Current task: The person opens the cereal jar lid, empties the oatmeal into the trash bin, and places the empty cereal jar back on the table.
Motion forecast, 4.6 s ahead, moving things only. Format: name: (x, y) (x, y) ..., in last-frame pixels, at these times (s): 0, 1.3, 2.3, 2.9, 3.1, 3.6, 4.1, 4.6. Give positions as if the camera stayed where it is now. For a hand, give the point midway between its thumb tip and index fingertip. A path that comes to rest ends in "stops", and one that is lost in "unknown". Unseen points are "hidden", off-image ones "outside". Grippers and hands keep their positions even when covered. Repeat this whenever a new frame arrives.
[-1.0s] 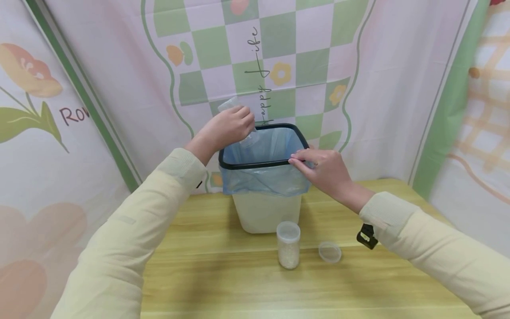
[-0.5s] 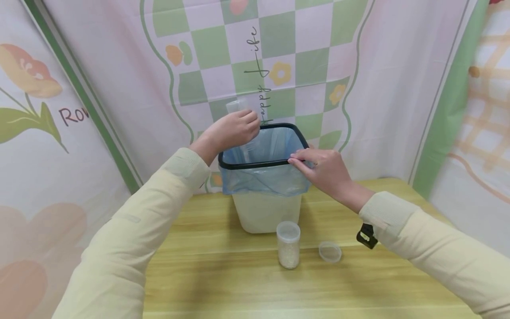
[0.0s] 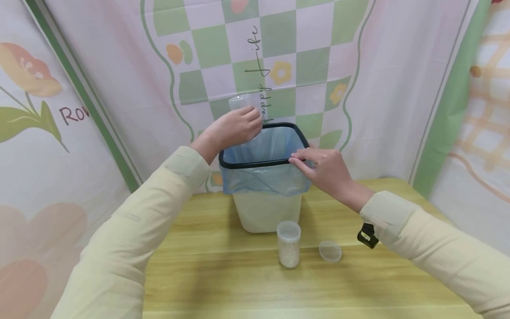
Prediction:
clear plastic cereal jar: (245, 120) (235, 123) (240, 131) (238, 122) (236, 130) stops
left hand: (266, 122) (258, 124) (260, 130) (259, 125) (256, 128) (257, 132) (254, 129) (246, 127)

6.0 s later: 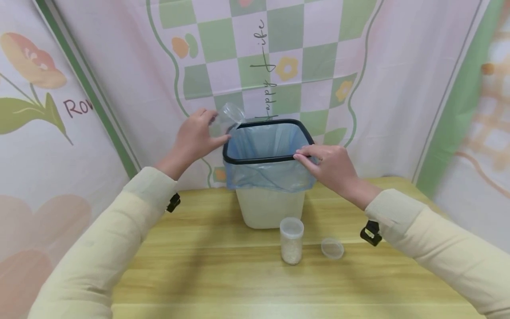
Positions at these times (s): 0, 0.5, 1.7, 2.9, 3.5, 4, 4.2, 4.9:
clear plastic cereal jar: (225, 122) (209, 128) (192, 169) (189, 206) (192, 216) stops
left hand: (235, 127) (224, 130) (205, 168) (201, 206) (202, 217) stops

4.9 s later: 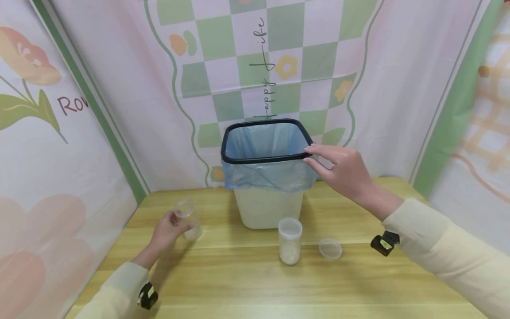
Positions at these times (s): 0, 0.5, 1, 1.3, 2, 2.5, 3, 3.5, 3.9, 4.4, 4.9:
left hand: (197, 218) (189, 220) (191, 226) (203, 230) (239, 235) (266, 239) (283, 241) (295, 243) (299, 243) stops
right hand: (316, 156) (325, 169) (328, 190) (327, 202) (321, 218) (318, 225) (316, 227) (312, 228) (308, 230) (302, 228) (300, 229)

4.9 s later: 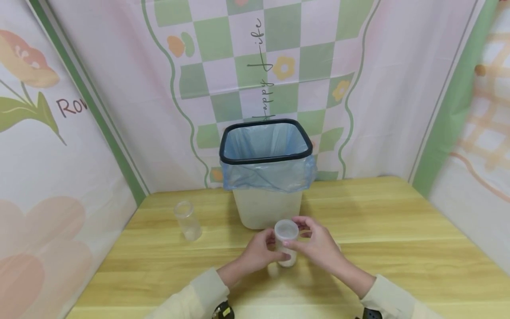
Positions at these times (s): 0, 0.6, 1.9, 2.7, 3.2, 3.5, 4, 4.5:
clear lidded jar of oatmeal: (286, 244) (280, 250) (269, 268) stops
left hand: (298, 245) (292, 251) (280, 271) (282, 272) (282, 271) (283, 271) (282, 274) (282, 275)
right hand: (299, 229) (295, 237) (286, 259) (288, 258) (289, 255) (287, 257) stops

